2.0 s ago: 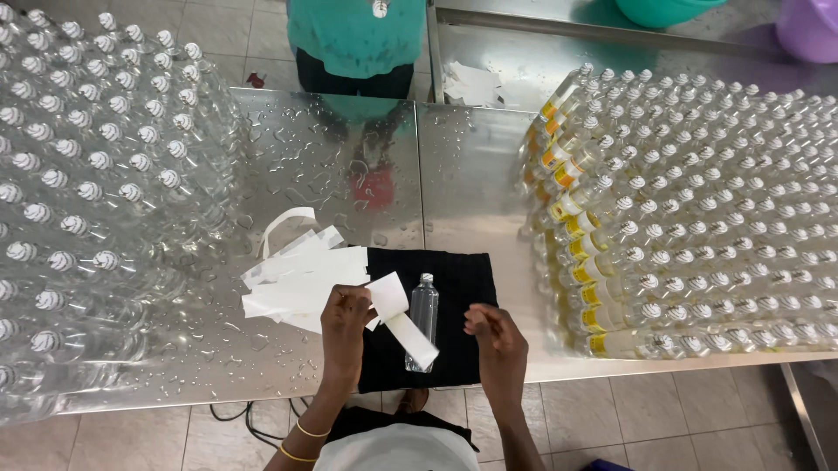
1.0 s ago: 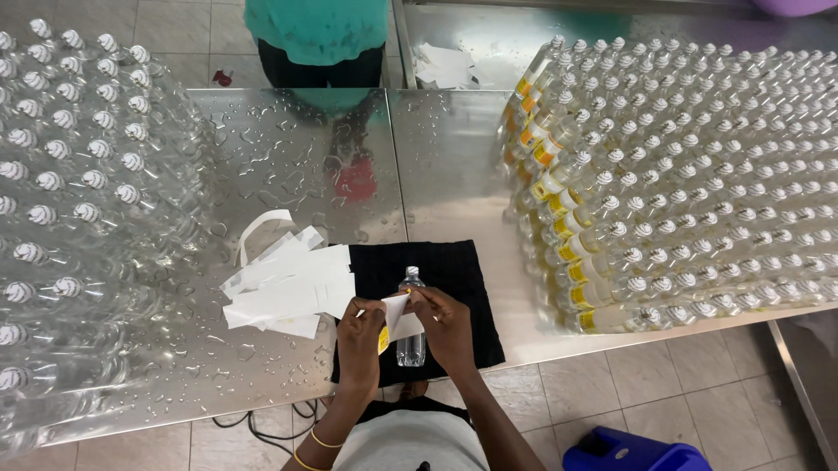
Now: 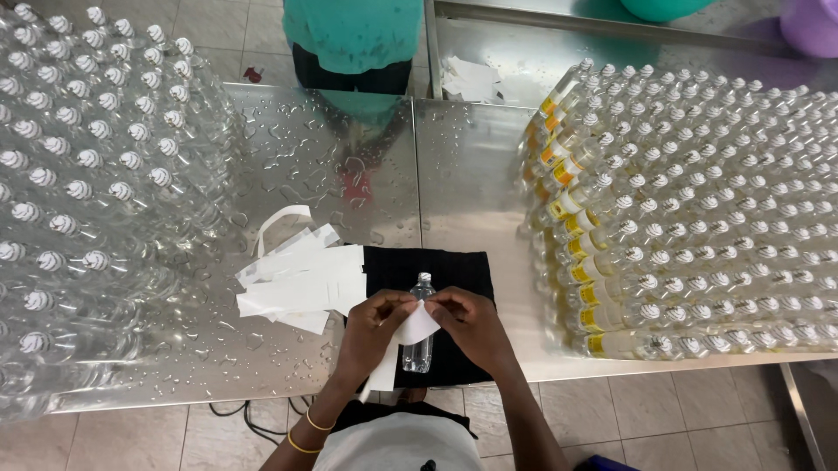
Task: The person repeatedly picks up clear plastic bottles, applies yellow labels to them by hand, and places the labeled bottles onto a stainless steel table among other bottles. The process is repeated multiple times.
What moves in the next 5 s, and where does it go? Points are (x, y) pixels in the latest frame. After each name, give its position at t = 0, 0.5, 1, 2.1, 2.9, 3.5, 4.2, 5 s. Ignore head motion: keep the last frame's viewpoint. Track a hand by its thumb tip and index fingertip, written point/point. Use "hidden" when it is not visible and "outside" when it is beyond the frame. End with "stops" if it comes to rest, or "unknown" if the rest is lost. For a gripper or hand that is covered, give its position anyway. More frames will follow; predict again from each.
yellow bottle label: (414, 326) (416, 314) (420, 324) (482, 298) (415, 318) (419, 341) (418, 347) (427, 343)
left hand: (413, 305)/(414, 297) (365, 303)/(399, 307) (422, 330)/(424, 299) (251, 271)/(235, 266) (402, 312)/(398, 322) (409, 344)/(398, 343) (407, 346)/(397, 350) (407, 340)/(394, 341)
right hand: (429, 307)/(423, 306) (450, 296)/(442, 298) (431, 314)/(424, 309) (519, 301)/(507, 300) (468, 341)/(465, 332) (443, 350)/(440, 358) (440, 353)/(438, 358) (427, 352)/(453, 346)

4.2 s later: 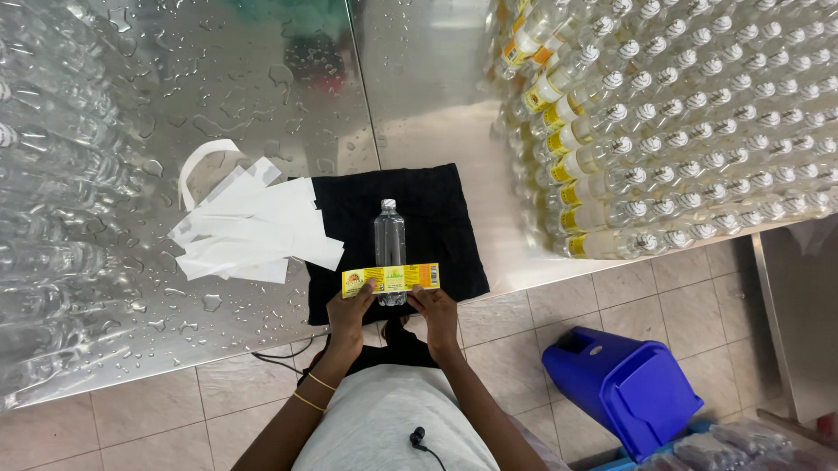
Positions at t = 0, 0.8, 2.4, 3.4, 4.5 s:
clear plastic bottle: (390, 253) (395, 247) (515, 238) hidden hidden
yellow bottle label: (390, 279) (400, 276) (513, 247) hidden hidden
left hand: (378, 280)/(370, 284) (377, 275)/(365, 275) (489, 261)/(492, 210) (220, 309)/(188, 251) outside
right hand: (413, 284)/(413, 286) (398, 287)/(427, 272) (487, 246)/(518, 233) (242, 299)/(207, 244) (328, 249)/(359, 236)

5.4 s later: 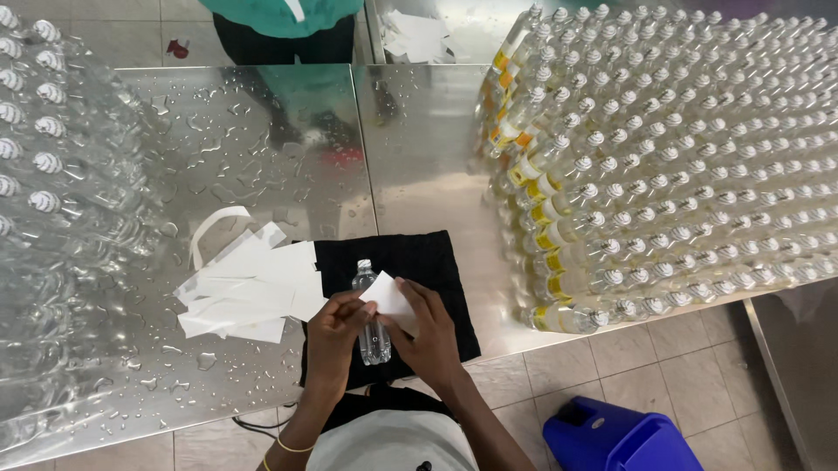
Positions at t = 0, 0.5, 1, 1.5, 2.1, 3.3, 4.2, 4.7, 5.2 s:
yellow bottle label: (389, 300) (395, 309) (380, 288) (351, 327) (368, 332) (357, 343) (349, 330) (293, 311) (359, 298)
white label backing strip: hidden hidden hidden hidden hidden hidden hidden (256, 305) (217, 304)
left hand: (373, 309)/(366, 293) (378, 296)/(378, 281) (347, 308)/(334, 289) (349, 320)/(344, 296) (362, 319)/(365, 300) (350, 321)/(335, 294) (336, 330)/(351, 313) (209, 306)/(226, 299) (246, 310)/(271, 305)
right hand: (382, 319)/(399, 282) (396, 311)/(404, 286) (434, 296)/(465, 278) (356, 328)/(361, 296) (365, 328)/(373, 296) (400, 306)/(392, 305) (347, 331)/(340, 330) (357, 302)/(348, 304) (408, 295)/(400, 296)

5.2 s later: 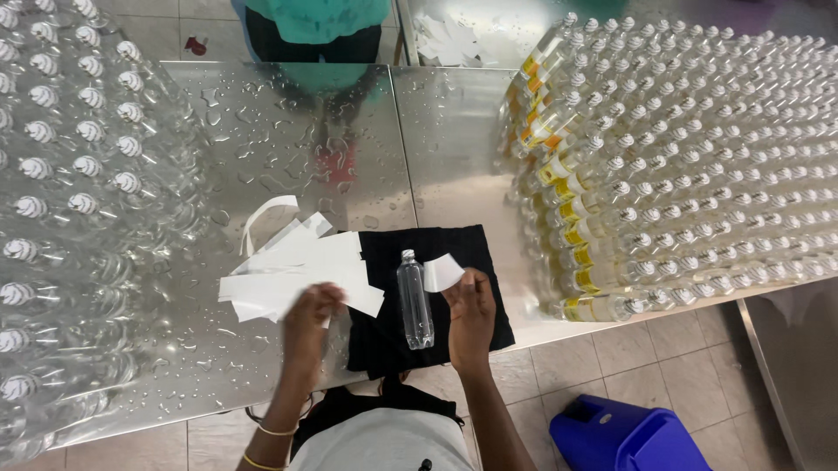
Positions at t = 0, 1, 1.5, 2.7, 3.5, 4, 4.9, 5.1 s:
clear plastic bottle: (415, 301) (415, 301) (415, 301) (418, 297) (504, 295) (531, 295) hidden hidden
yellow bottle label: (443, 272) (443, 311) (435, 311) (473, 311) (520, 288) (547, 286) hidden hidden
left hand: (309, 290)/(327, 286) (409, 328)/(390, 315) (404, 328)/(390, 330) (420, 300)/(404, 281) (462, 340)/(451, 293) (499, 313)/(500, 279) (246, 353)/(231, 335) outside
right hand: (466, 277)/(456, 279) (443, 321)/(439, 322) (435, 325)/(434, 324) (447, 343)/(477, 302) (464, 311)/(475, 282) (525, 311)/(521, 271) (458, 283)/(453, 263) (225, 348)/(215, 317)

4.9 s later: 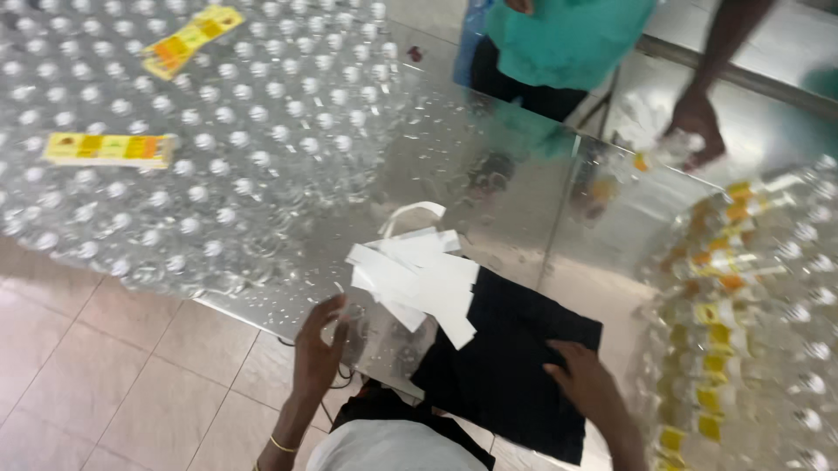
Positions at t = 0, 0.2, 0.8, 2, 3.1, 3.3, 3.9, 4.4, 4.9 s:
clear plastic bottle: hidden hidden (269, 275) (489, 363) stops
yellow bottle label: (107, 148) (107, 148) (106, 152) (503, 341) (515, 352) (523, 353) (506, 343) (526, 361) (543, 366)
left hand: (346, 321)/(343, 300) (184, 264)/(176, 245) (149, 174)/(156, 157) (483, 350)/(487, 303) (496, 338)/(492, 319) (495, 340)/(493, 324) (489, 310)/(483, 290) (504, 335)/(503, 311) (538, 392)/(540, 340)
right hand: (548, 368)/(552, 346) (333, 307)/(337, 277) (259, 287)/(283, 255) (535, 325)/(552, 304) (502, 352)/(511, 327) (524, 352)/(526, 333) (585, 373)/(583, 355) (557, 345)/(546, 344) (546, 360)/(535, 355)

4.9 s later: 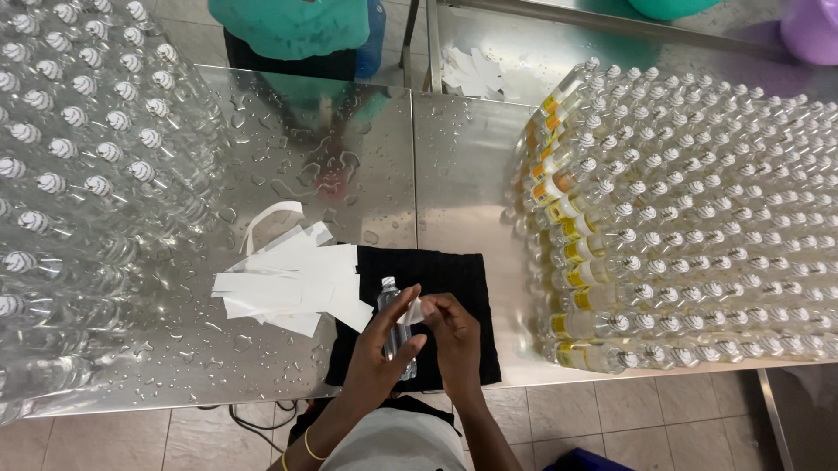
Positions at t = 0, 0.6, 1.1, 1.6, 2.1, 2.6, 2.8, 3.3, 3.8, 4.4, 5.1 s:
clear plastic bottle: (397, 330) (397, 330) (397, 330) (397, 330) (397, 330) (397, 330) (397, 330) (402, 302) (387, 310) (464, 296) (525, 293)
yellow bottle label: (415, 311) (425, 292) (431, 299) (400, 325) (397, 355) (395, 357) (396, 355) (409, 338) (416, 331) (442, 313) (510, 296)
white label backing strip: hidden (333, 283) (274, 260) stops
left hand: (420, 336)/(411, 289) (297, 271)/(306, 263) (418, 340)/(409, 296) (382, 335)/(381, 326) (382, 365)/(375, 368) (382, 360)/(375, 370) (386, 356)/(378, 364) (367, 338)/(364, 322) (410, 312)/(388, 295) (435, 354)/(419, 302) (493, 324)/(487, 269)
right hand: (425, 304)/(416, 305) (473, 299)/(460, 296) (457, 305)/(442, 298) (425, 330)/(416, 339) (413, 349)/(415, 354) (412, 350)/(415, 353) (410, 349)/(414, 353) (417, 353)/(442, 316) (412, 352)/(433, 316) (427, 322)/(446, 286) (532, 300)/(536, 273)

